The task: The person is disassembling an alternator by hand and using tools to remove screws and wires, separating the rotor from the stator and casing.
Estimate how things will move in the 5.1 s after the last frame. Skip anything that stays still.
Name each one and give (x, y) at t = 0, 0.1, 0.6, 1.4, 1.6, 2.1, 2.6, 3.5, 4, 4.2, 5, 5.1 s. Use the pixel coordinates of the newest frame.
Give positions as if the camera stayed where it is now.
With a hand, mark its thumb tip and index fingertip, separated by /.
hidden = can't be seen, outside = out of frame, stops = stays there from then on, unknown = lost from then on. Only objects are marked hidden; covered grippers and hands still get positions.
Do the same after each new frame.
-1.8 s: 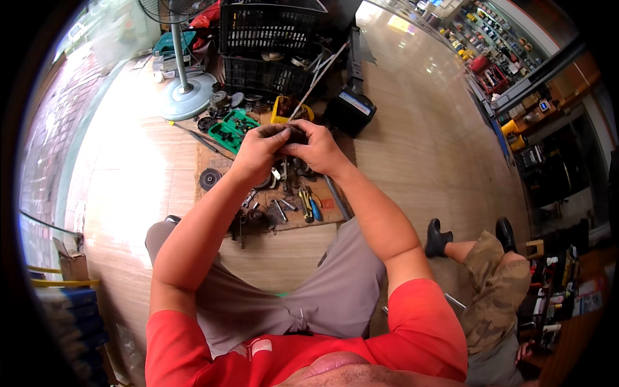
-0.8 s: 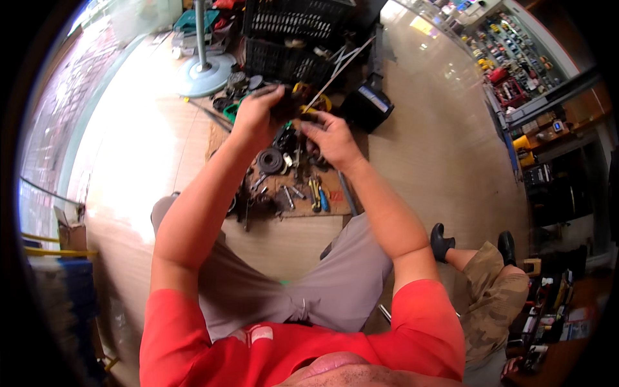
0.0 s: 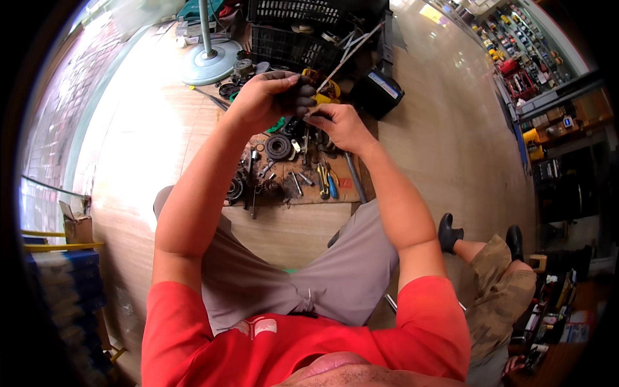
small dark connector with short wires: (307, 115) (316, 114) (319, 106) (304, 107) (301, 108) (303, 113) (311, 115) (312, 120) (318, 111) (323, 112) (321, 127) (320, 129)
left hand: (291, 77)/(303, 80) (299, 89)/(311, 94) (309, 117)/(308, 120) (283, 74)/(290, 72) (279, 74)/(285, 71) (294, 83)/(304, 82) (304, 103)/(311, 107) (308, 119)/(303, 117) (312, 107)/(313, 120) (316, 111)/(312, 120) (313, 128)/(307, 128) (311, 130)/(306, 131)
right hand: (311, 119)/(312, 117) (317, 119)/(319, 114) (324, 106)/(331, 104) (307, 113)/(309, 109) (305, 113)/(307, 110) (304, 120)/(310, 117) (312, 122)/(316, 119) (317, 124)/(317, 117) (324, 116)/(326, 111) (327, 118)/(328, 111) (328, 134)/(322, 128) (327, 135)/(322, 129)

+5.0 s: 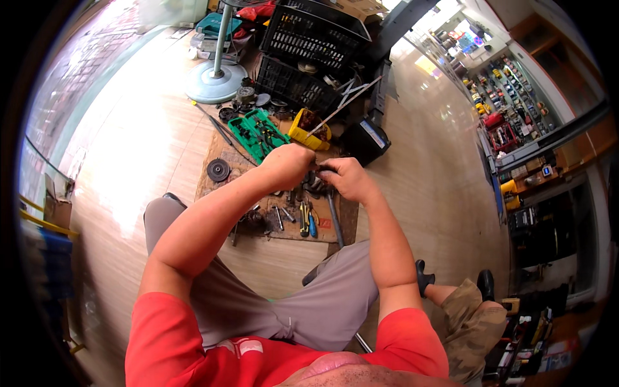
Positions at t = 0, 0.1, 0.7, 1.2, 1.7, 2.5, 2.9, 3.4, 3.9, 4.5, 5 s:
small dark connector with short wires: (317, 168) (317, 170) (308, 201) (307, 206) (301, 207) (300, 205) (299, 203) (305, 201) (303, 200) (300, 197) (307, 187)
left hand: (311, 168)/(305, 167) (308, 169)/(304, 170) (293, 203)/(295, 200) (293, 209)/(291, 207) (290, 209)/(278, 212) (286, 212)/(278, 206) (278, 208)/(277, 204) (280, 207)/(278, 204) (281, 205)/(281, 203) (297, 207)/(292, 205) (291, 188)/(287, 189)
right hand: (323, 175)/(318, 169) (322, 176)/(318, 170) (310, 211)/(309, 204) (309, 216)/(311, 211) (320, 213)/(320, 213) (318, 211)/(318, 211) (319, 208)/(318, 208) (318, 206)/(316, 204) (314, 202)/(316, 203) (309, 201)/(311, 203) (318, 189)/(319, 191)

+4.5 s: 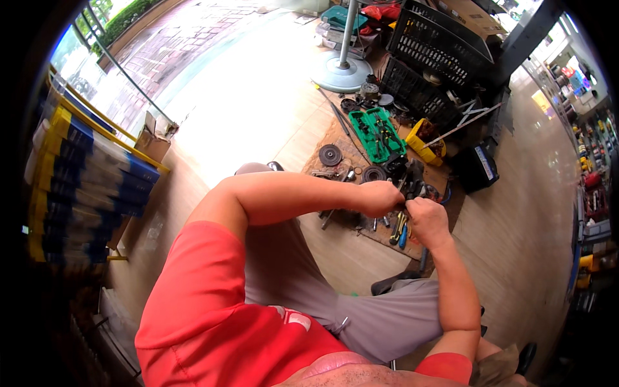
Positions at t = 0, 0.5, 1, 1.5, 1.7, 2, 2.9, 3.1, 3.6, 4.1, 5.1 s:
small dark connector with short wires: (404, 203) (413, 195) (410, 193) (406, 192) (409, 194) (408, 194) (412, 192) (411, 192) (416, 189) (412, 189) (414, 182)
left hand: (399, 211)/(394, 208) (398, 191)/(393, 192) (397, 191)/(393, 189) (398, 193)/(395, 191) (397, 194)/(395, 194) (399, 196)/(398, 193) (404, 192)/(403, 188) (403, 194)/(402, 191) (409, 188)/(409, 185) (405, 186)/(405, 183) (411, 180)/(410, 178)
right hand: (411, 209)/(413, 212) (423, 200)/(423, 203) (425, 199)/(424, 200) (412, 198)/(417, 196) (414, 201)/(418, 188) (415, 200)/(417, 194) (418, 198)/(420, 193) (419, 198)/(420, 193) (419, 195)/(422, 193) (414, 198)/(419, 196) (414, 185)/(410, 186)

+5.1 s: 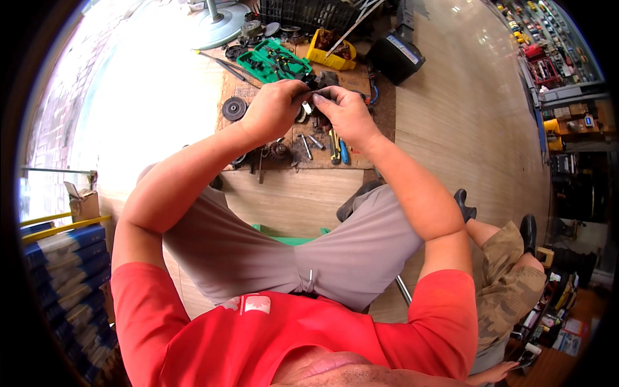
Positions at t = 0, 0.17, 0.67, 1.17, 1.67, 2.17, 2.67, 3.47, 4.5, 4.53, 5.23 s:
small dark connector with short wires: (312, 95) (315, 96) (315, 109) (318, 101) (325, 102) stops
left hand: (306, 95)/(306, 94) (309, 101)/(309, 100) (310, 120)/(310, 124) (313, 111)/(308, 109) (316, 119)/(318, 119) (317, 112)/(315, 109) (316, 119)/(308, 115) (319, 116)/(312, 112) (320, 114)/(312, 115) (320, 114)/(311, 115) (321, 110)/(317, 115)
right hand: (313, 99)/(310, 102) (316, 100)/(315, 105) (322, 109)/(321, 104) (321, 101)/(318, 104) (328, 98)/(325, 98) (331, 88)/(328, 93) (332, 88)/(329, 96) (326, 94)/(323, 99) stops

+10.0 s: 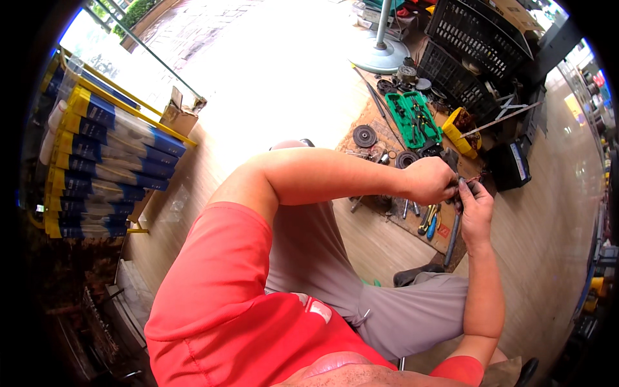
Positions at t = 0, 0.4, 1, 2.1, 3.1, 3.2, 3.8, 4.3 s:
left hand: (454, 192)/(446, 191) (457, 194)/(448, 191) (444, 197)/(443, 190) (445, 190)/(442, 183) (450, 182)/(439, 177) (450, 183)/(441, 177) (443, 184)/(441, 180) (448, 186)/(445, 179)
right hand: (462, 181)/(459, 187) (465, 182)/(462, 187) (445, 199)/(450, 197) (454, 194)/(456, 190) stops

